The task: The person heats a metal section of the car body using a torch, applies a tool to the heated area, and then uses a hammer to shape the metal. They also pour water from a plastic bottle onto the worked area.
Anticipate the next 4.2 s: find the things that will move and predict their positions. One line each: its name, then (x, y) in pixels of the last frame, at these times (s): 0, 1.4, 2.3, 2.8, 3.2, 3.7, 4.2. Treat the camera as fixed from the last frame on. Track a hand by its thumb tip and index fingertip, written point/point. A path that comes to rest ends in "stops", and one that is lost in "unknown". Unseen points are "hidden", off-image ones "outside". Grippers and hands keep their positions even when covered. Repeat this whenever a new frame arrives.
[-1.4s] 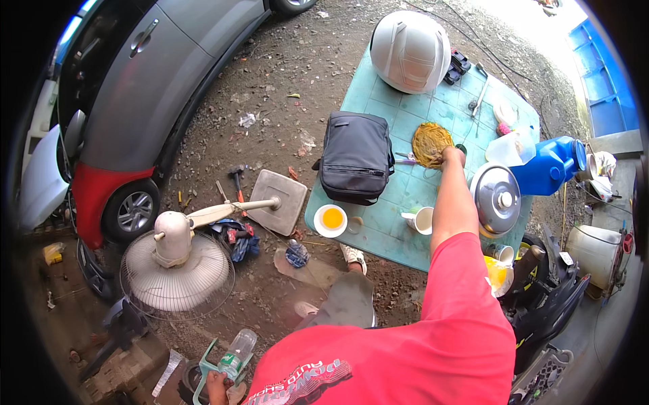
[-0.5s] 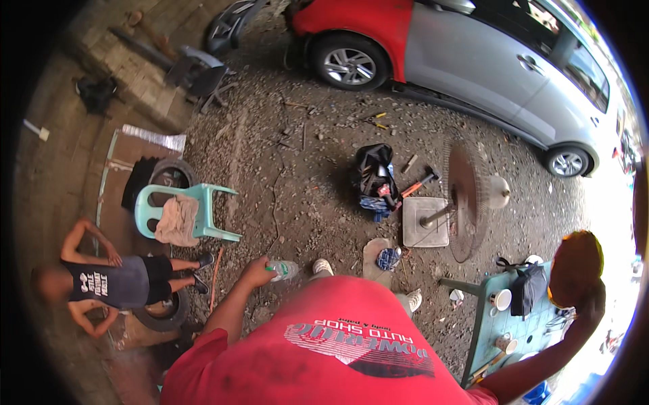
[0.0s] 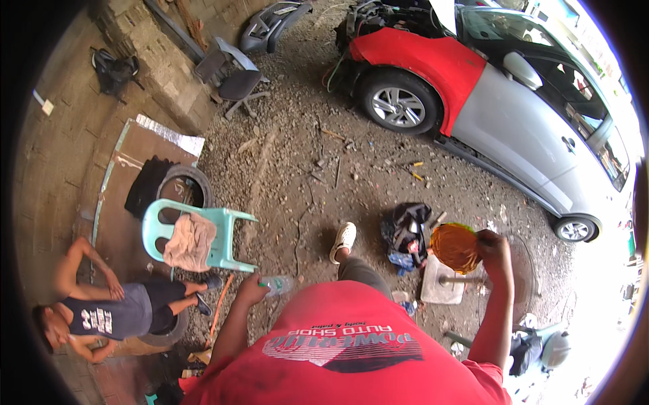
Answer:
yellow and green cloth: (455, 247) (356, 133) (365, 116) (364, 109) (365, 99) (356, 85) (350, 79)
clear plastic bottle with green cap: (276, 286) (291, 64) (342, 120) (342, 121) (344, 117) stops
yellow lighter: hidden hidden hidden hidden hidden (349, 88) (350, 103)
thin bent welding wire: hidden (337, 142) (351, 120) (350, 114) (348, 105) (344, 90) (351, 101)
left hand: (269, 289)/(259, 282) (284, 63)/(285, 59) (338, 117)/(344, 120) (338, 120)/(345, 121) (339, 118)/(346, 117) (346, 108)/(354, 102) (350, 75)/(353, 76)
right hand: (479, 243)/(473, 241) (361, 136)/(360, 134) (365, 118)/(369, 117) (368, 108)/(373, 108) (367, 98)/(369, 96) (359, 84)/(364, 84) (361, 97)/(363, 98)

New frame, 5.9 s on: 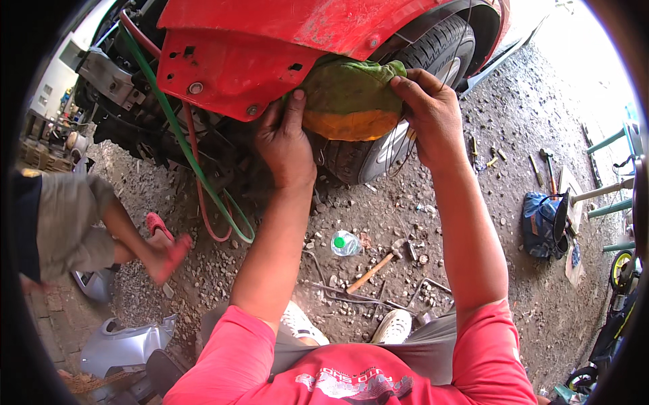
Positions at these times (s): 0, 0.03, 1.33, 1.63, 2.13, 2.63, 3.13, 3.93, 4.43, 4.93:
yellow and green cloth: (350, 99) (352, 99) (368, 88) (370, 84) (358, 88) (385, 79) (380, 69) (374, 72) stops
yellow lighter: hidden hidden (429, 106) (430, 126) (432, 109) (433, 114) hidden hidden hidden hidden
thin bent welding wire: (404, 147) (405, 144) (413, 123) (415, 138) (419, 127) (418, 133) (422, 120) (442, 179) (449, 207) (383, 251)
left hand: (299, 92)/(293, 81) (298, 90)/(293, 80) (328, 79)/(317, 80) (313, 63)/(307, 68) (362, 124)/(331, 102) (385, 102)/(366, 65) (391, 89)/(364, 53) (390, 128)/(355, 77) (387, 241)/(373, 233) (90, 38)/(105, 48)
right hand: (395, 81)/(388, 84) (393, 80)/(386, 83) (413, 39)/(411, 42) (417, 70)/(415, 67) (416, 51)/(411, 48) (418, 54)/(412, 46) (416, 67)/(410, 54) (424, 96)/(414, 60) (421, 224)/(419, 214) (383, 229)/(378, 229)

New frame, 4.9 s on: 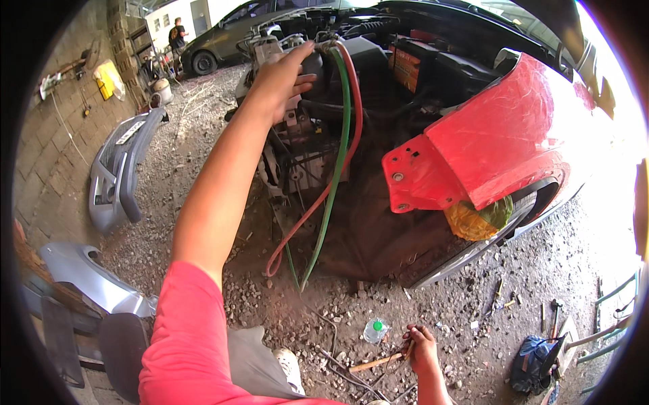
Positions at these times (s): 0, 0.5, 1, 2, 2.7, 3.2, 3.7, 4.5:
gas welding torch with red and green hoses: (324, 45) (320, 35) (217, 205) (265, 313) (246, 284) (233, 315) (267, 329) (330, 319)
yellow lighter: hidden hidden hidden hidden (285, 343) (245, 311) (282, 314) (275, 273)
thin bent welding wire: (406, 346) (396, 342) (357, 335) hidden (280, 325) (232, 286) (275, 290) (277, 260)
left hand: (312, 47)/(302, 62) (315, 21)/(313, 28) (205, 268)/(223, 221) (327, 404)/(336, 380) (300, 390)/(305, 350) (205, 337)/(257, 314) (250, 326)/(287, 329) (276, 277)/(279, 271)
right hand: (414, 330)/(410, 328) (406, 328)/(399, 328) (359, 316)/(349, 318) (321, 342)/(316, 347) outside/(308, 351) outside/(288, 386) outside/(283, 382) (346, 403)/(327, 364)

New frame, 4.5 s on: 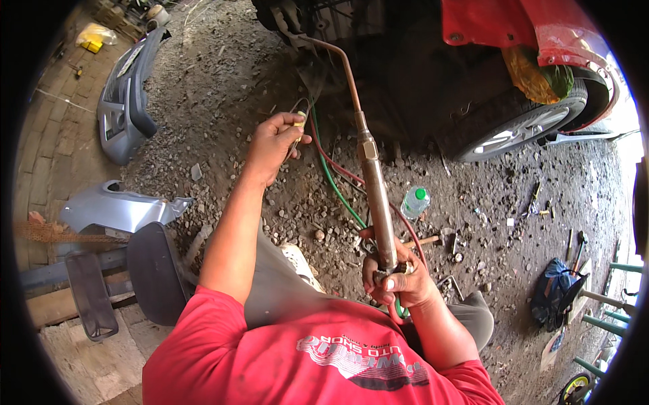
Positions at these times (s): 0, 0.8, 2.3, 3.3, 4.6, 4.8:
gas welding torch with red and green hoses: (370, 164) (376, 159) (353, 174) (340, 182) (342, 177) (343, 177)
yellow lighter: (299, 122) (313, 145) (266, 112) (261, 107) (365, 207) (365, 207)
thin bent welding wire: (300, 106) (320, 129) hidden hidden hidden hidden
left hand: (300, 126)/(303, 119) (305, 147)/(310, 138) (265, 112)/(265, 109) (258, 101)/(262, 92) (343, 157)/(351, 169) (342, 156)/(350, 168)
right hand: (388, 286)/(364, 231) (388, 262)/(371, 220) (364, 262)/(356, 227) (370, 278)/(346, 241) (367, 273)/(345, 234) (367, 274)/(345, 234)

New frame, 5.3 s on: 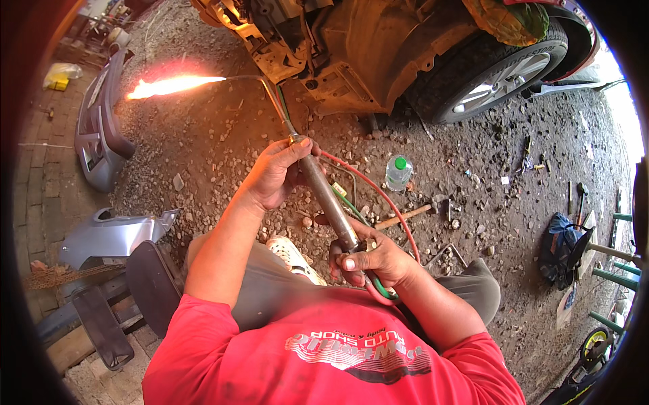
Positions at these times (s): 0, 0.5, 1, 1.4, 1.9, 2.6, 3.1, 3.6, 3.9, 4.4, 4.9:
right hand: (346, 264)/(322, 221) (346, 268)/(321, 223) (368, 247)/(345, 204) (369, 241)/(369, 247) (373, 241)/(371, 246) (373, 241)/(372, 242) (374, 245)/(361, 221) (363, 257)/(362, 223) stops

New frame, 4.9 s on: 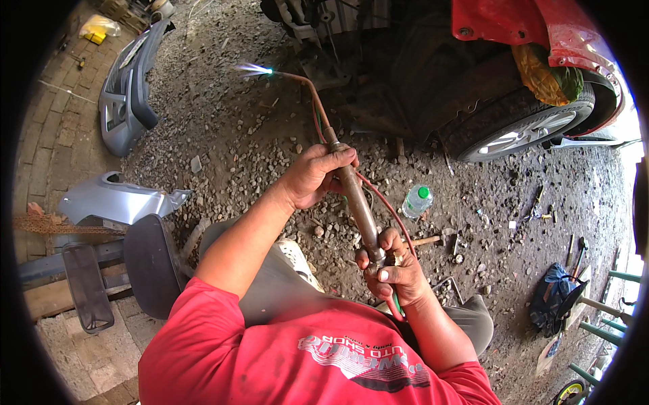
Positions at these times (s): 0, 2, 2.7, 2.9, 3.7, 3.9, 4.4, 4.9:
gas welding torch with red and green hoses: (344, 168) (372, 200) (451, 213) (467, 211) (482, 187) (489, 169) (498, 166) (499, 158)
thin bent welding wire: hidden hidden (343, 172) (339, 172) (399, 88) (407, 84) (438, 73) (450, 65)
left hand: (349, 148)/(353, 161) (380, 179)/(382, 194) (344, 189)/(349, 184) (335, 184)/(336, 182) (393, 114)/(415, 71) (408, 109)/(426, 67) (439, 90)/(462, 57) (453, 83)/(471, 52)
right hand: (383, 276)/(386, 245) (395, 216)/(381, 186) (446, 223)/(442, 207) (464, 216)/(459, 200) (488, 193)/(474, 178) (495, 174)/(476, 157) (503, 170)/(487, 154) (502, 162)/(489, 148)

